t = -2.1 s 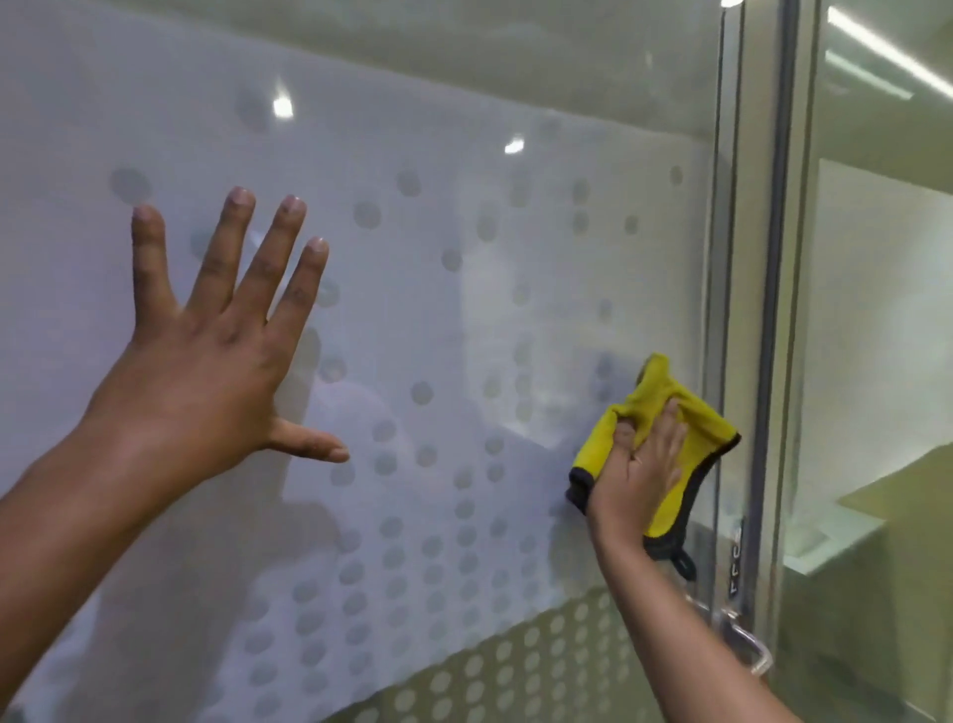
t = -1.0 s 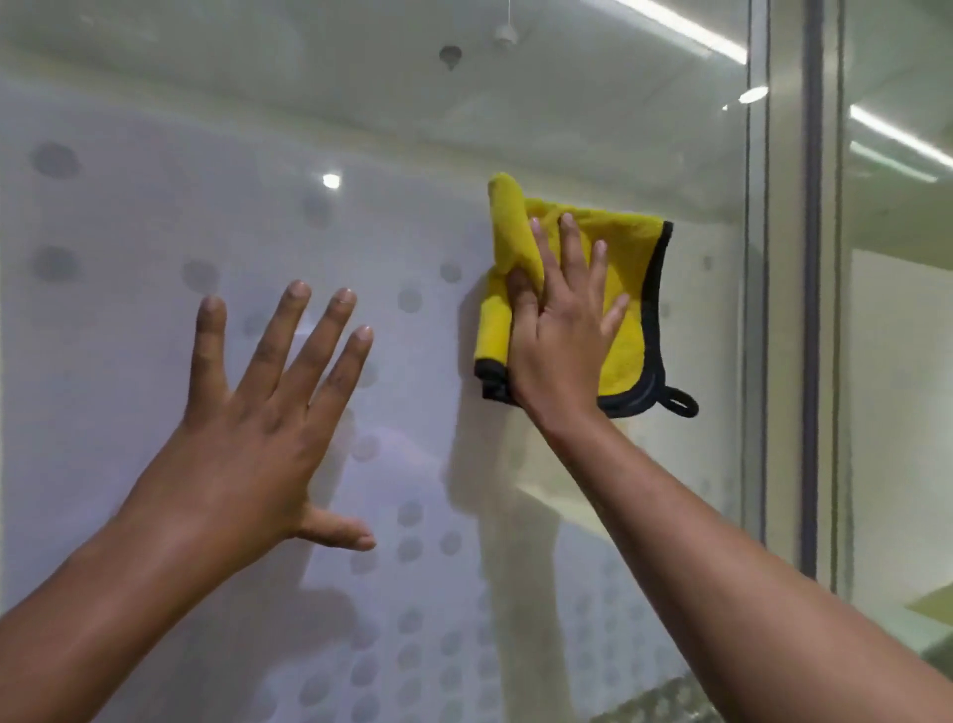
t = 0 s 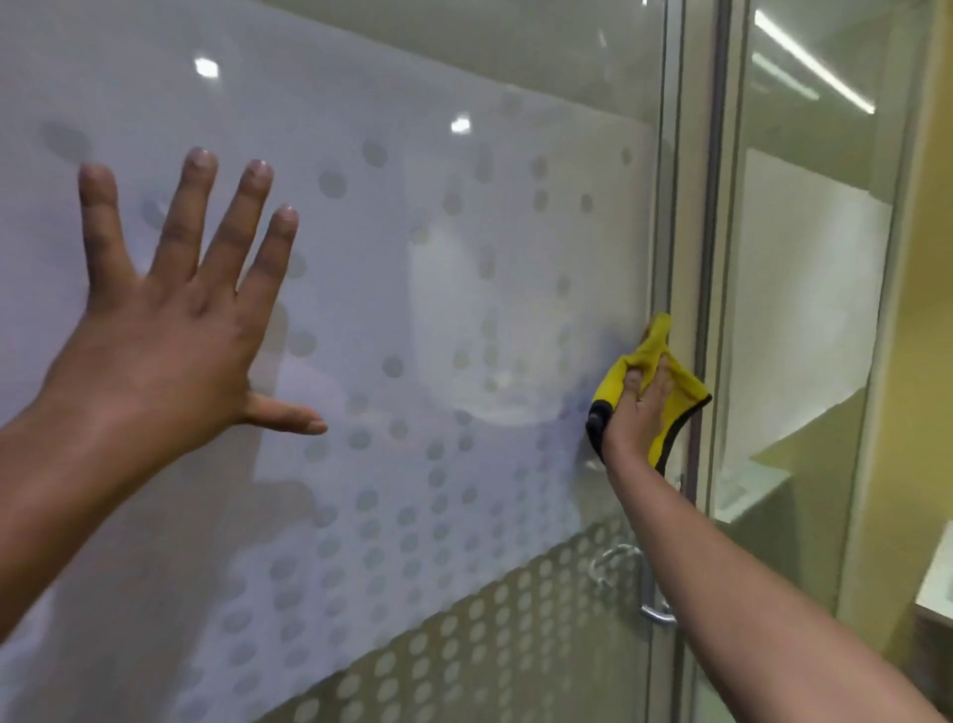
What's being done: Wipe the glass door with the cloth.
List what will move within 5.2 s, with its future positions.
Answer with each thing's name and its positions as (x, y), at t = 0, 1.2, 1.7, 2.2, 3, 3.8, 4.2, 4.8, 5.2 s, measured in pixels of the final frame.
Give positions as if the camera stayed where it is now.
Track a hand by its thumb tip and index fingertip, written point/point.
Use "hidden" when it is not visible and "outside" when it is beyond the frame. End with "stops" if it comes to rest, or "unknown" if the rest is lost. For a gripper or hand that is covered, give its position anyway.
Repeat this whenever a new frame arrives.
yellow cloth with black trim: (652, 400) (540, 441) (450, 300) (451, 169) (638, 206) (407, 243) (371, 204) (621, 288) (605, 434)
left hand: (332, 404)/(283, 207) (326, 416)/(272, 197) (317, 425)/(266, 209) (317, 432)/(263, 219) (324, 427)/(272, 212) (254, 452)/(180, 216) (253, 449)/(179, 214) (260, 445)/(185, 214) (256, 445)/(180, 206)
right hand: (634, 373)/(662, 362) (505, 456)/(497, 394) (384, 317)/(382, 240) (382, 162)/(376, 85) (604, 170)/(627, 147) (318, 250)/(313, 169) (273, 211)/(276, 123) (581, 281)/(590, 237) (574, 411)/(606, 378)

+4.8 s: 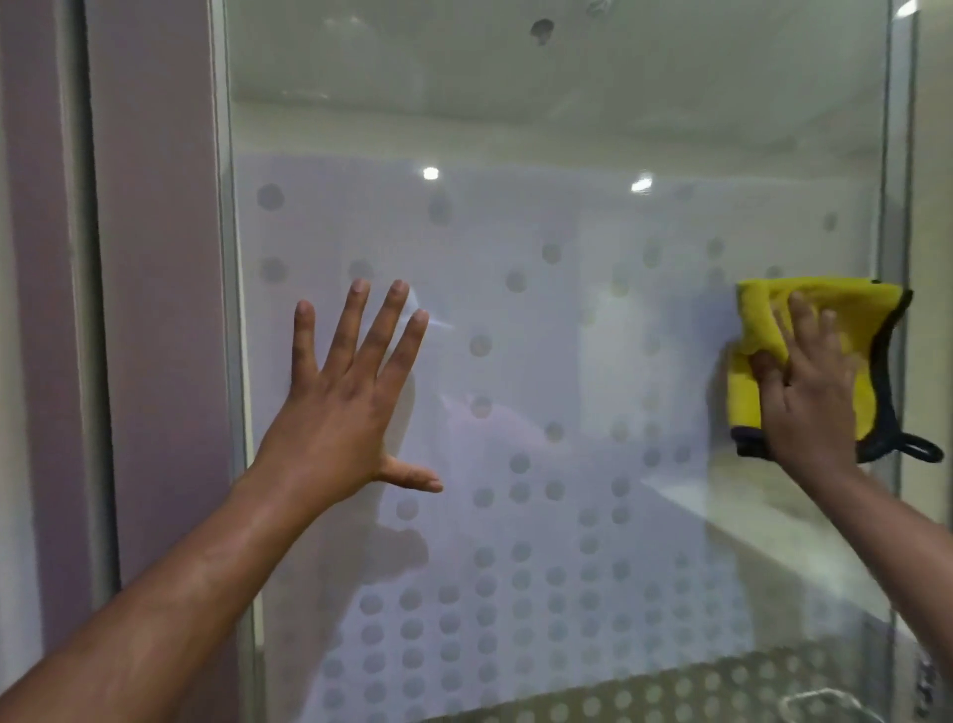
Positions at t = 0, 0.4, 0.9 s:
yellow cloth with black trim: (815, 368) (792, 538) (680, 647)
right hand: (760, 359)/(774, 312) (750, 503)/(794, 471) (680, 573)/(673, 598)

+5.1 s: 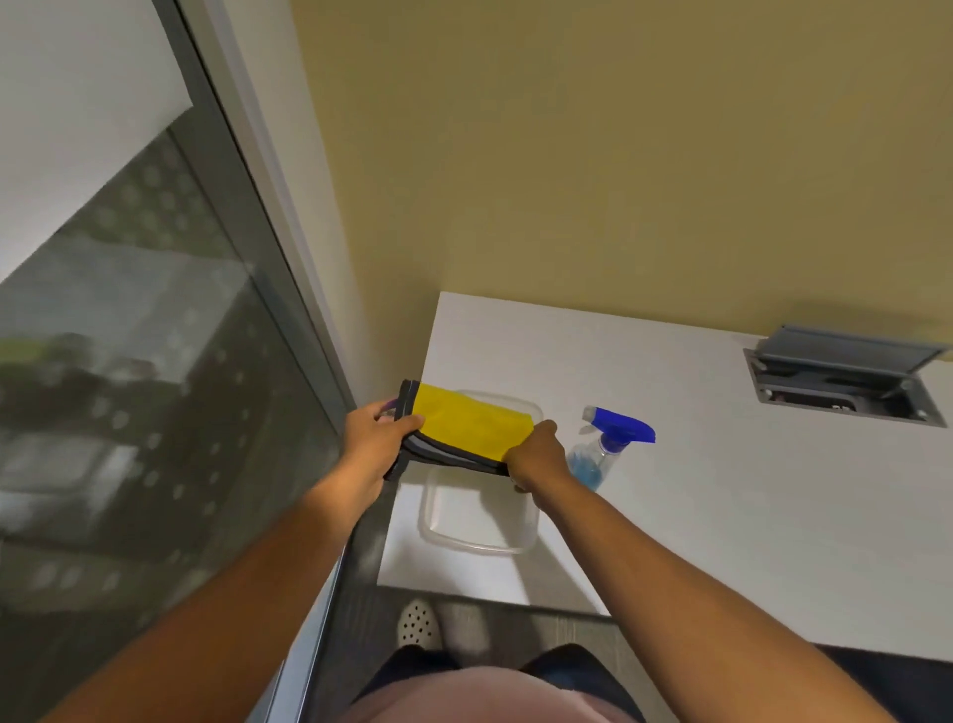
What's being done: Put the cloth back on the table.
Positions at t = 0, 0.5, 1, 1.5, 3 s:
clear spray bottle with blue trigger: (600, 452) (600, 452) (600, 452) (595, 460) (474, 483)
left hand: (421, 419)/(408, 405) (433, 408)/(430, 410) (438, 407)/(436, 403) (447, 405)/(443, 403) (448, 405)/(440, 407)
right hand: (521, 461)/(542, 429) (502, 438)/(528, 421) (504, 452)/(503, 434) (565, 455)/(599, 446) (467, 496)/(470, 468)

